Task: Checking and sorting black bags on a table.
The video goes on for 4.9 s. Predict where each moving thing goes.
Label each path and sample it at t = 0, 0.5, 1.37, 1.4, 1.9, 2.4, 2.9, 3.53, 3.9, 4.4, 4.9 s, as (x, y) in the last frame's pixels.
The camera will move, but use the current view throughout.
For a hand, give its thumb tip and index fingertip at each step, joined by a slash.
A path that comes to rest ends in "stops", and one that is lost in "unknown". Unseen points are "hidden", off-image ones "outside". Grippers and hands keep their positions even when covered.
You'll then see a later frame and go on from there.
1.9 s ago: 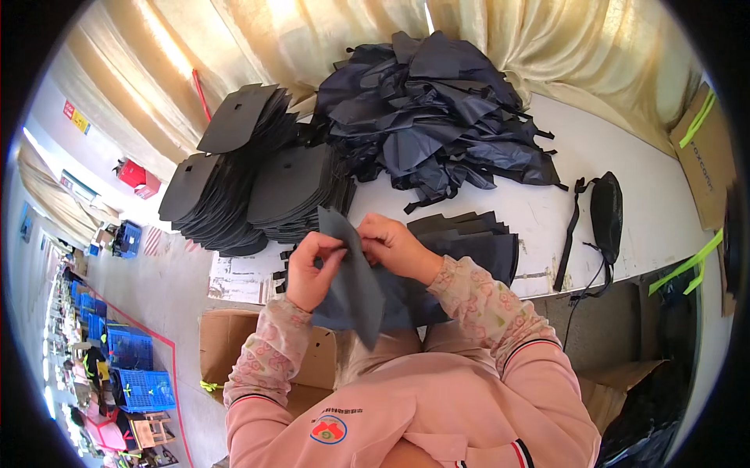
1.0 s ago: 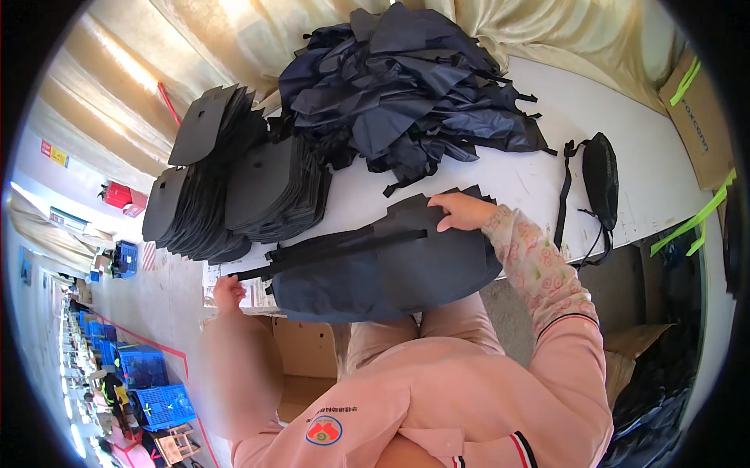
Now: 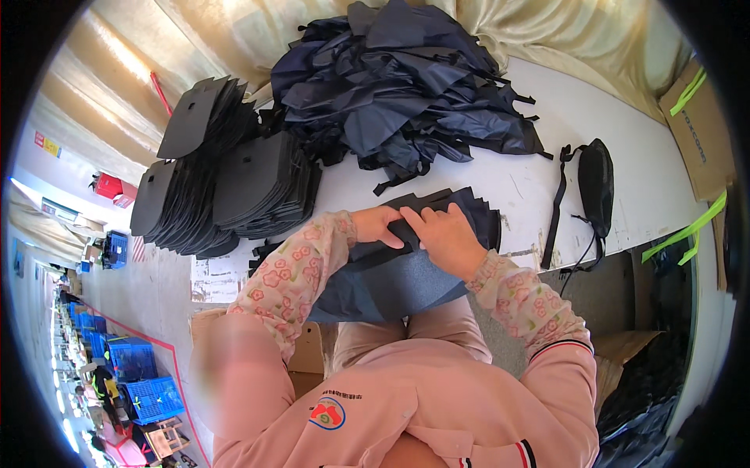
black fabric bag piece with strap: (407, 152) (407, 152) (383, 153) (382, 153) (342, 229) (382, 226) (309, 153) (284, 179) (274, 187) (343, 241) (357, 338)
left hand: (400, 252)/(412, 238) (406, 240)/(419, 223) (405, 264)/(414, 228) (396, 246)/(406, 215) (322, 186)/(319, 169) (368, 241)/(355, 188) (265, 166)/(268, 163) (230, 190)/(232, 186) (227, 222)/(222, 212) (301, 229)/(289, 212) (222, 310)/(225, 303)
right hand: (428, 242)/(409, 211) (433, 234)/(414, 208) (397, 127)/(409, 120) (392, 124)/(410, 116) (368, 309)/(375, 295) (392, 215)/(399, 204) (392, 168)/(396, 154) (336, 262)/(352, 207) (374, 202)/(368, 181) (359, 284)/(367, 271) (458, 354)/(451, 339)

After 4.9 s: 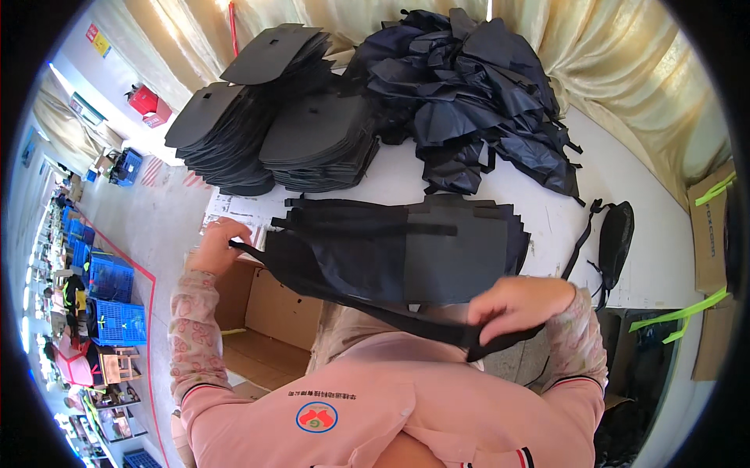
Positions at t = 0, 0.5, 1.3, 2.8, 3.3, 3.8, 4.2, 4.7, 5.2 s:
black fabric bag piece with strap: (381, 311) (410, 288) (406, 292) (382, 250) (381, 251) (383, 257) (379, 257) (390, 252) (395, 261)
black slotted foam panel: (312, 129) (312, 129) (312, 129) (312, 129) (312, 129) (312, 129) (309, 122) (306, 91) (395, 179)
left hand: (240, 247)/(247, 241) (321, 280)/(316, 283) (319, 315)/(313, 313) (331, 143)/(322, 131) (312, 157)/(309, 136) (311, 157)/(308, 142) (309, 159)/(309, 142) (282, 152)/(286, 130) (326, 229)/(340, 203)
right hand: (484, 345)/(479, 330) (490, 255)/(491, 246) (503, 262)/(506, 256) (385, 198)/(380, 189) (395, 205)/(393, 205) (384, 215)/(383, 215) (382, 217)/(381, 216) (392, 195)/(393, 195) (403, 175)/(407, 172)

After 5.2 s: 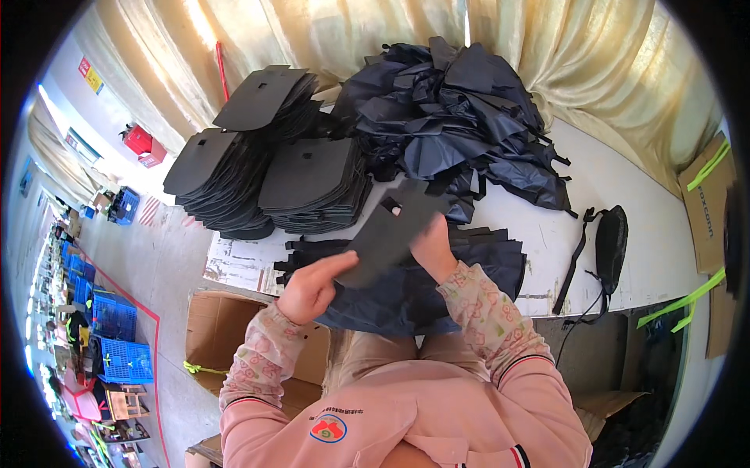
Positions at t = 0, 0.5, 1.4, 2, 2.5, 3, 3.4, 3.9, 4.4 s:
black fabric bag piece with strap: (396, 302) (448, 300) (423, 287) stops
black slotted foam panel: (389, 232) (384, 269) (464, 281) (458, 288) stops
black fabric bag piece with strap: (455, 197) (455, 197) (455, 197) (455, 197) (455, 197) (455, 197) (419, 180) (420, 202) (403, 182)
left hand: (328, 273)/(339, 248) (377, 248)/(373, 243) (365, 240)/(363, 219) (444, 272)/(457, 260) (446, 271)/(467, 248) (444, 319)/(459, 279) (413, 232)/(393, 202) (413, 182)/(410, 166) (389, 163)/(368, 139)
right hand: (397, 214)/(401, 211) (394, 248)/(386, 257) (468, 266)/(461, 238) (467, 270)/(456, 242) (468, 268)/(462, 243) (456, 237)/(456, 224) (454, 169)/(450, 163) (472, 145)/(465, 137) (433, 240)/(434, 210)

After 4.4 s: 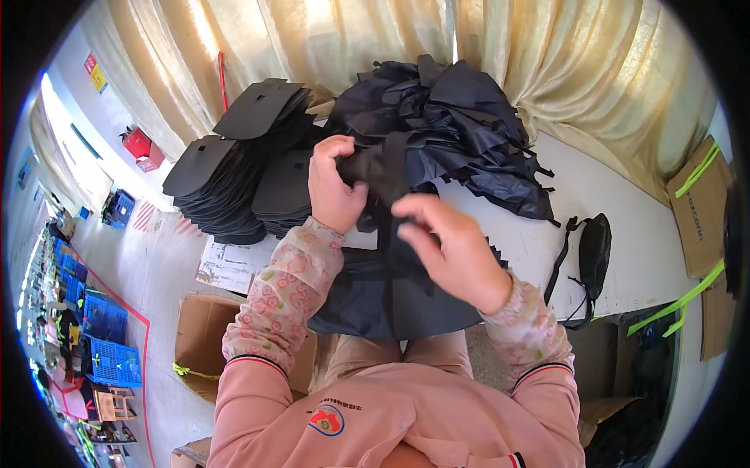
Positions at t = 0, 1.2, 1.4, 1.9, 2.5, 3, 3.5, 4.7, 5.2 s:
black fabric bag piece with strap: (384, 187) (379, 299) (377, 304) (369, 291) (369, 292) (379, 297) (418, 299) (381, 290) (381, 290)
black slotted foam panel: (285, 185) (285, 185) (285, 185) (285, 185) (298, 169) (373, 230) (362, 279) (438, 286) (435, 290)
left hand: (371, 170)/(352, 148) (291, 288)/(282, 281) (274, 276)/(275, 270) (316, 201)/(304, 180) (290, 198)/(296, 184) (328, 280)/(342, 250) (360, 255)/(362, 245) (393, 255)/(400, 240) (423, 278)/(442, 261)
right hand: (408, 236)/(408, 208) (428, 319)/(420, 283) (429, 316)/(422, 280) (367, 258)/(356, 245) (365, 252)/(367, 255) (381, 220)/(384, 221) (378, 254)/(369, 262) (450, 276)/(441, 243) (448, 278)/(444, 246)

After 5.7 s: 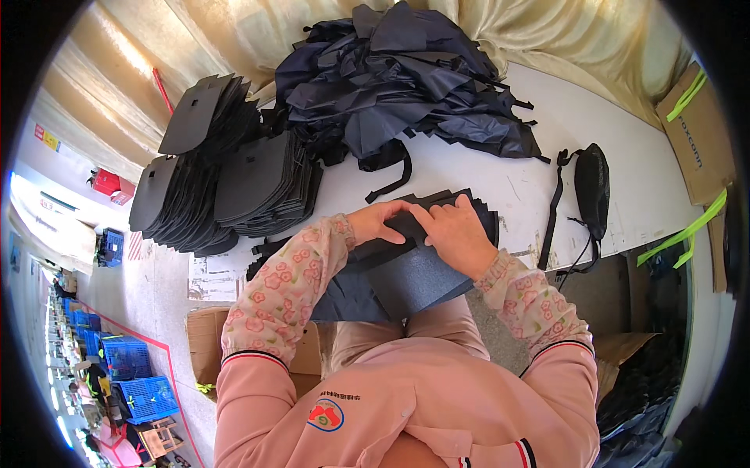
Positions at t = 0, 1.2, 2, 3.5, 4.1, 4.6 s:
black fabric bag piece with strap: hidden hidden (421, 144) (371, 219) (385, 166) (365, 266)
left hand: (404, 246)/(422, 218) (431, 288)/(429, 243) (423, 287)/(420, 243) (346, 218)/(342, 195) (351, 196)/(353, 169) (346, 207)/(342, 192)
right hand: (432, 239)/(418, 207) (420, 137)/(414, 112) (412, 175)/(408, 166) (404, 188)/(395, 190) (369, 218)/(357, 186) (419, 355)/(396, 350)

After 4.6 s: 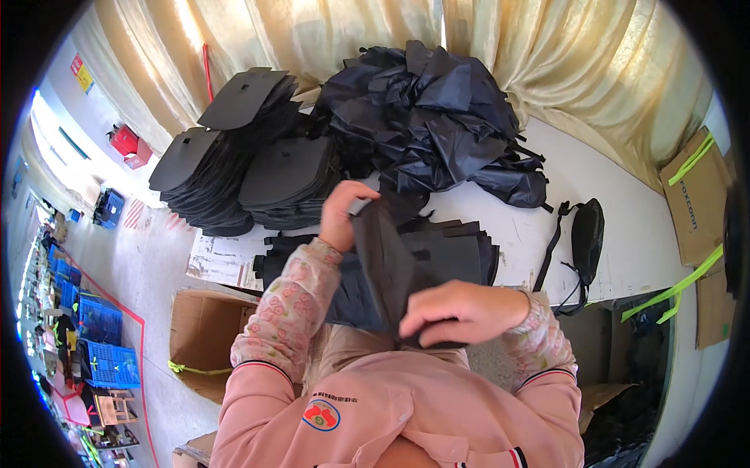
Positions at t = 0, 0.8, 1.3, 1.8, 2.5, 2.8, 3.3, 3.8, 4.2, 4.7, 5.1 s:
black fabric bag piece with strap: (387, 263) (373, 283) (367, 286) (358, 282) (356, 285) (359, 286) (360, 282) (344, 297) (417, 292) (327, 280) (332, 279)
black slotted foam panel: (285, 172) (285, 172) (285, 172) (285, 172) (285, 172) (284, 163) (321, 172) (366, 252) (353, 259) (423, 272) (431, 270)
left hand: (372, 213)/(374, 198) (276, 286)/(268, 283) (266, 273)/(266, 266) (323, 208)/(322, 195) (287, 199)/(281, 181) (283, 199)/(280, 181) (276, 224)/(280, 204) (336, 261)/(340, 231) (342, 243)/(339, 241) (209, 247)/(209, 245) (319, 237)/(315, 214)
right hand: (427, 345)/(408, 337) (470, 255)/(466, 244) (416, 305)/(408, 264) (344, 249)/(339, 233) (361, 250)/(361, 252) (361, 248)/(359, 251) (376, 212)/(378, 209) (362, 236)/(355, 230) (368, 253)/(352, 255) (430, 237)/(415, 227) (433, 248)/(418, 221)

